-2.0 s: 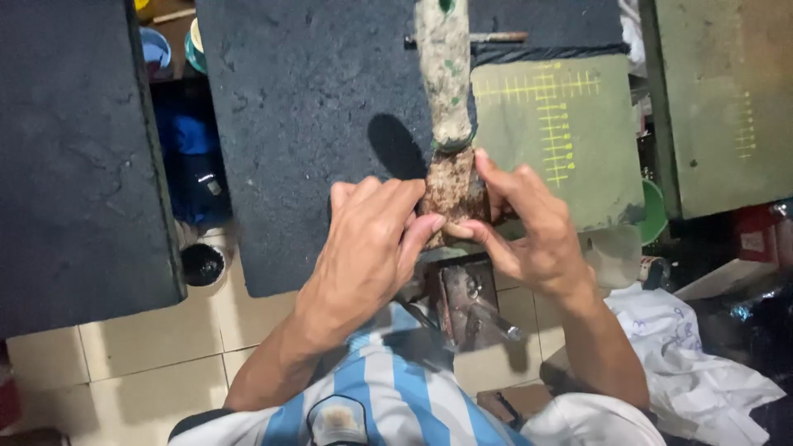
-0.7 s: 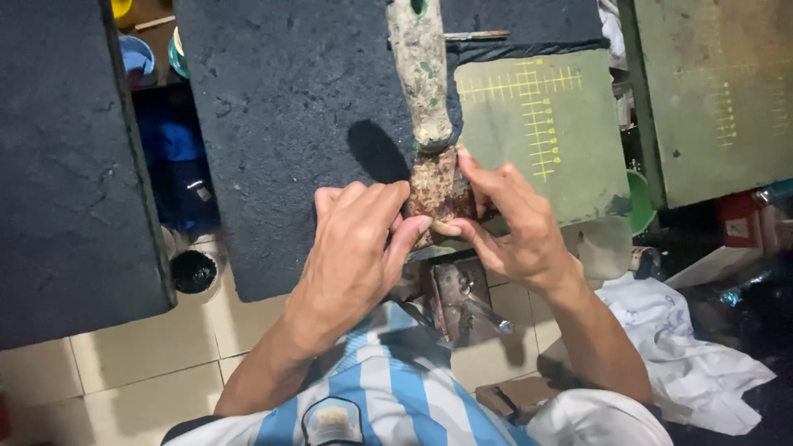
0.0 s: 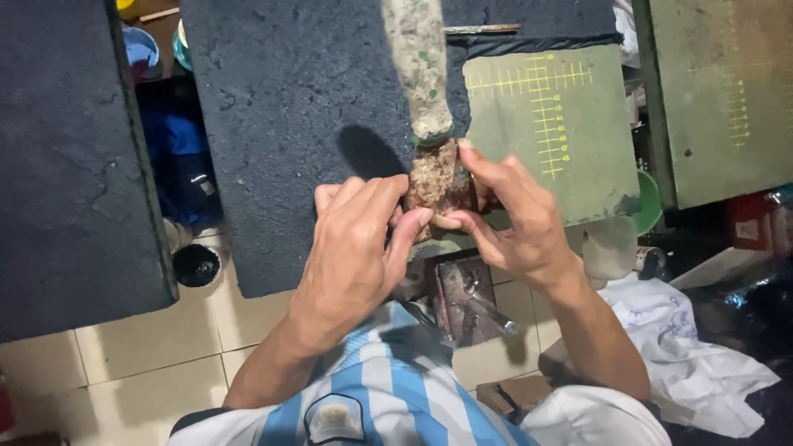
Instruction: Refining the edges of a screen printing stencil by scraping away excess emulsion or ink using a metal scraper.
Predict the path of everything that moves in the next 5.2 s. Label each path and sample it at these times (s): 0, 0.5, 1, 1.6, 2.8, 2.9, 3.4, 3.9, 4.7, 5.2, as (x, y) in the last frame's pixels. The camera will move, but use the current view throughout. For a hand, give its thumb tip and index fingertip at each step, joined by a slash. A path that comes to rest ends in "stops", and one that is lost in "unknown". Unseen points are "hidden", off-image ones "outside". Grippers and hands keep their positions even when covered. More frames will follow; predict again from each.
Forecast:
rusty metal scraper with paint-crusted handle: (430, 116) (439, 116) (441, 119) (435, 119) (426, 117) (424, 123) (506, 148) (538, 124) (390, 131) (376, 137)
left hand: (426, 213)/(411, 197) (430, 213)/(414, 200) (429, 213)/(411, 215) (429, 218)/(412, 215) (425, 219)/(411, 208) (427, 220)/(410, 209) (461, 252)/(451, 226) (405, 281)/(408, 250) (409, 269)/(392, 246) (402, 223)/(373, 241)
right hand: (450, 210)/(469, 151) (453, 215)/(472, 156) (459, 215)/(474, 159) (460, 221)/(475, 162) (457, 219)/(471, 159) (455, 217)/(470, 159) (462, 265)/(505, 183) (471, 226)/(497, 183) (423, 235)/(420, 131) (420, 230)/(419, 151)

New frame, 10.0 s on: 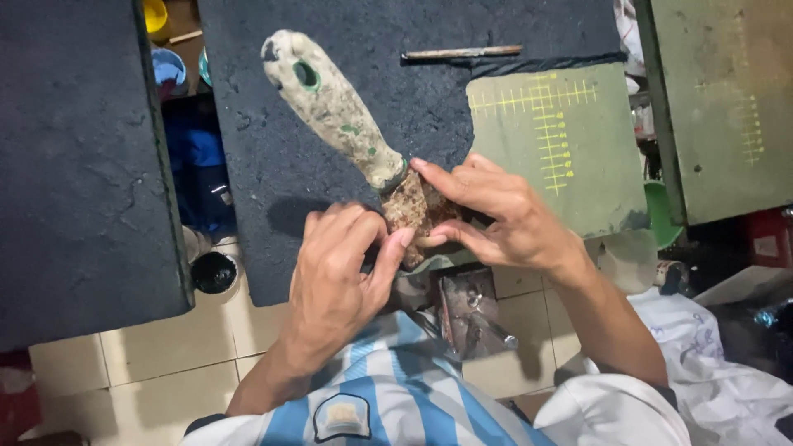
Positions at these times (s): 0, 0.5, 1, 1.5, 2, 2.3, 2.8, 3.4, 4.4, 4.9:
rusty metal scraper with paint-crusted handle: (373, 156) (379, 161) (379, 162) (380, 156) (380, 155) (385, 147) (405, 143) (417, 141) stops
left hand: (407, 231)/(376, 253) (411, 241)/(383, 257) (412, 239)/(383, 256) (413, 236)/(387, 252) (415, 236)/(388, 252) (411, 229)/(386, 246) (421, 231)/(396, 242) (419, 228)/(398, 234) stops
right hand: (431, 234)/(424, 168) (436, 247)/(430, 173) (435, 241)/(429, 173) (438, 236)/(427, 168) (441, 235)/(427, 168) (438, 231)/(436, 162) (441, 241)/(452, 168) (438, 241)/(457, 172) stops

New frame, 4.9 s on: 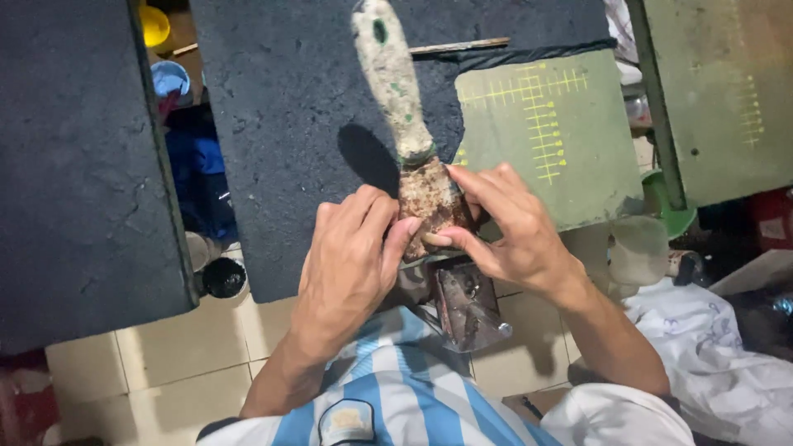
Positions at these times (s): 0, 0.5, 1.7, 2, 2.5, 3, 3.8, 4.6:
rusty metal scraper with paint-crusted handle: (411, 135) (415, 136) (430, 131) (433, 130) (432, 135) (424, 137) (417, 137) (416, 142)

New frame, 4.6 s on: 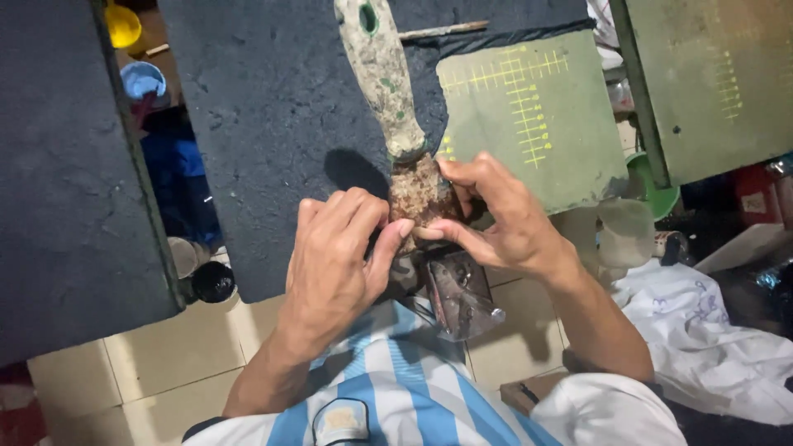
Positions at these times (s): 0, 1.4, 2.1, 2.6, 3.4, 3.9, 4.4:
rusty metal scraper with paint-crusted handle: (401, 130) (658, 123) (623, 112) (623, 108) (631, 103) (729, 210) (628, 185)
left hand: (407, 220)/(384, 234) (421, 288)/(401, 260) (414, 263)/(405, 256) (433, 249)/(420, 244) (430, 262)/(432, 256) (436, 300)/(425, 285) (414, 317)/(397, 317)
right hand: (430, 229)/(440, 166) (540, 190)/(580, 140) (511, 195)/(549, 157) (514, 188)/(548, 154) (525, 182)/(549, 157) (589, 211)/(655, 203) (514, 228)/(566, 196)

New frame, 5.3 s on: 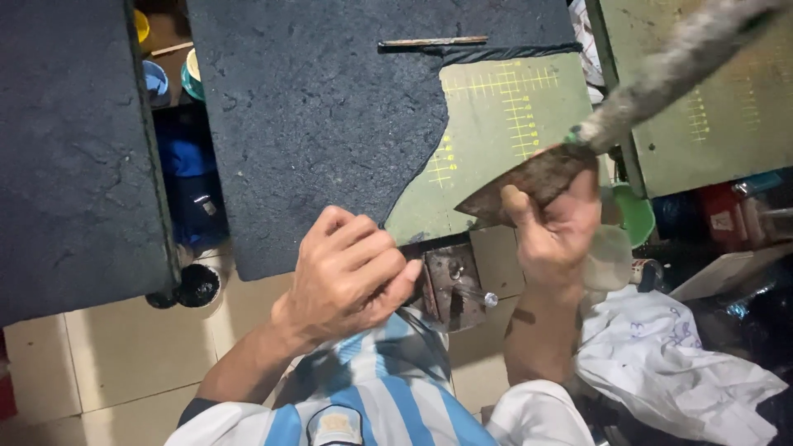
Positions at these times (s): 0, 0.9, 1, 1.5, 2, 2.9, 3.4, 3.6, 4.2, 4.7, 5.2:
rusty metal scraper with paint-crusted handle: (603, 125) (487, 106) (482, 110) (481, 110) (461, 113) (456, 117) (452, 119) (468, 115) (454, 123) stops
left hand: (423, 259)/(392, 281) (425, 274)/(421, 268) (391, 264)/(435, 246) (449, 252)/(483, 244) (393, 209)/(393, 185) (398, 264)/(393, 171) (401, 257)/(394, 171) stops
right hand: (517, 181)/(532, 167) (453, 191)/(470, 155) (445, 195)/(463, 154) (455, 190)/(477, 170) (429, 203)/(448, 161) (443, 190)/(462, 176) (432, 200)/(442, 166) (446, 190)/(470, 181) (437, 201)/(461, 181) stops

